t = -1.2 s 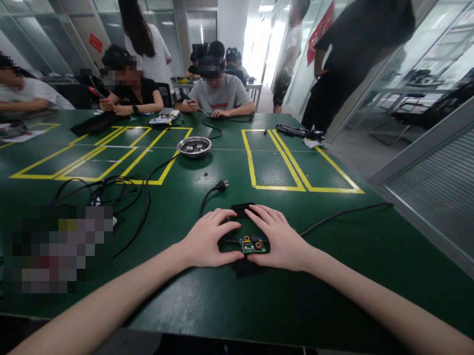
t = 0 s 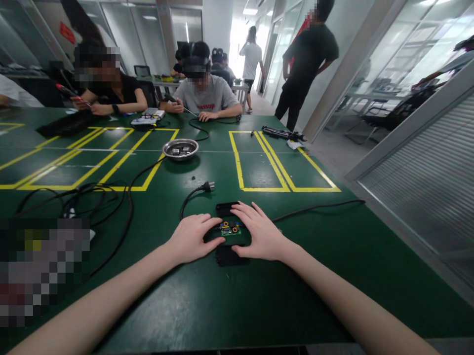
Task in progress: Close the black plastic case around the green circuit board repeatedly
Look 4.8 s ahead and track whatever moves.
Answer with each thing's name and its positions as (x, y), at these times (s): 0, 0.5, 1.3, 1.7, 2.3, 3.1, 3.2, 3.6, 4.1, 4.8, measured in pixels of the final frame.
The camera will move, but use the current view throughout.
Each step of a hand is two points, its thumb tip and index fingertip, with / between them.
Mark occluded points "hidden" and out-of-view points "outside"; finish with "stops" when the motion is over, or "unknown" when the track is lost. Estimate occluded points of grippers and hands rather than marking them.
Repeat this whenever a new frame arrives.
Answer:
green circuit board with power cord: (230, 229) (231, 228) (230, 226) (229, 226) (230, 242) (231, 241) (231, 241) (231, 240) (231, 239) (228, 234)
black plastic case bottom half: (232, 255) (230, 250) (232, 246) (232, 246) (232, 248) (231, 245) (231, 245) (231, 244) (231, 244) (228, 238)
left hand: (222, 238)/(221, 223) (220, 232)/(221, 222) (219, 228)/(219, 222) (217, 226)/(219, 222) (221, 254)/(220, 235) (235, 270)/(231, 224) (237, 279)/(234, 224) (230, 262)/(230, 219) (214, 227)/(218, 226) (218, 225)/(218, 210)
right hand: (233, 249)/(227, 213) (232, 244)/(225, 214) (233, 233)/(230, 212) (248, 226)/(245, 227) (249, 241)/(246, 244) (245, 237)/(246, 242) (245, 237)/(246, 242) (244, 234)/(247, 241) (244, 233)/(248, 241) (240, 224)/(233, 212)

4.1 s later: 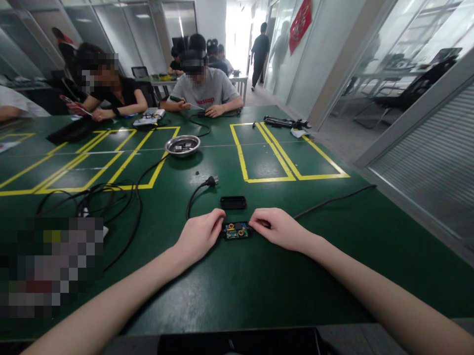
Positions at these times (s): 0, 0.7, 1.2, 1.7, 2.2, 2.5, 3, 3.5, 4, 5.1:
black plastic case top half: (233, 202) (233, 203) (235, 214) (234, 218) (234, 225) stops
left hand: (220, 220)/(224, 218) (224, 218)/(223, 203) (230, 237)/(225, 212) (231, 239)/(229, 218) (230, 238)/(229, 225) (229, 237)/(228, 224) (231, 235)/(229, 225) (230, 231)/(234, 220) (237, 237)/(233, 223) (234, 231)/(233, 223)
right hand: (250, 224)/(255, 231) (246, 216)/(238, 204) (249, 216)/(236, 207) (245, 220)/(239, 221) (242, 234)/(240, 229) (242, 235)/(235, 225) (249, 234)/(233, 220) (243, 231)/(234, 220) (238, 236)/(233, 222) (238, 234)/(235, 221)

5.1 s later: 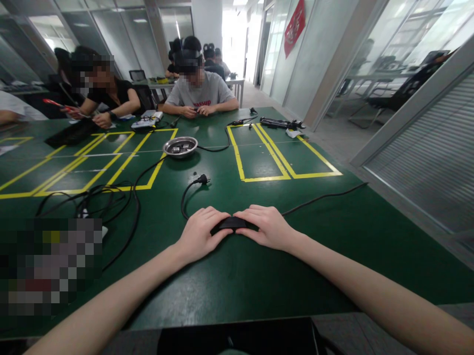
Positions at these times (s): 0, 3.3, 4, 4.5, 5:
green circuit board with power cord: hidden (315, 175) (290, 182) (270, 189) (237, 236)
black plastic case bottom half: (233, 227) (314, 180) (287, 189) (264, 196) (234, 251)
black plastic case top half: (233, 222) (321, 171) (288, 179) (263, 185) (225, 233)
left hand: (231, 230)/(230, 221) (226, 228)/(232, 218) (226, 230)/(232, 221) (227, 230)/(232, 217) (234, 243)/(232, 234)
right hand: (235, 232)/(232, 220) (329, 171)/(326, 173) unknown

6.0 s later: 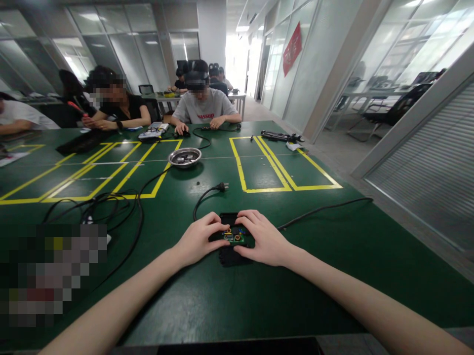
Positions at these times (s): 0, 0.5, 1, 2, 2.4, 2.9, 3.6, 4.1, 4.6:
green circuit board with power cord: (234, 238) (234, 235) (234, 231) (233, 230) (233, 230) (237, 247) (236, 237) stops
black plastic case bottom half: (235, 256) (235, 252) (237, 248) (237, 250) (237, 250) (237, 250) (237, 241) stops
left hand: (228, 241)/(230, 229) (225, 237)/(229, 224) (225, 233)/(229, 225) (218, 231)/(220, 231) (218, 230)/(221, 231) (217, 248)/(217, 248) (221, 237)/(220, 242) (228, 247)/(220, 244) (228, 239)/(226, 223)
right hand: (237, 248)/(234, 230) (235, 244)/(235, 226) (237, 242)/(232, 222) (249, 227)/(250, 228) (251, 225)/(252, 227) (253, 238)/(256, 244) (248, 230)/(252, 235) (247, 225)/(243, 226) (247, 223)/(238, 217)

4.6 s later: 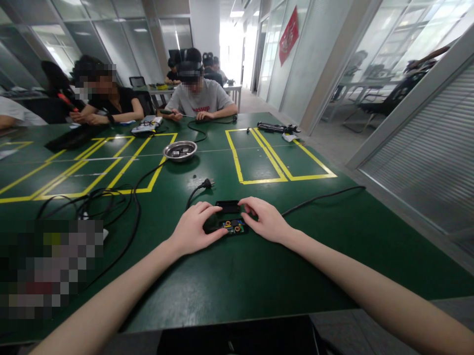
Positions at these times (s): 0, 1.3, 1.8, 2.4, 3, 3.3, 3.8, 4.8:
black plastic case top half: (230, 207) (233, 215) (232, 222) stops
left hand: (225, 230)/(222, 214) (223, 238)/(214, 226) (223, 238)/(218, 225) (224, 235)/(224, 224) (224, 234)/(222, 228) (226, 232)/(222, 227) (231, 235)/(232, 220) (230, 232)/(223, 225)
right hand: (244, 214)/(235, 209) (245, 218)/(238, 215) (244, 229)/(239, 220) (244, 237)/(236, 223) (242, 229)/(230, 221) (238, 230)/(231, 222) (233, 237)/(232, 222) (236, 233)/(235, 222)

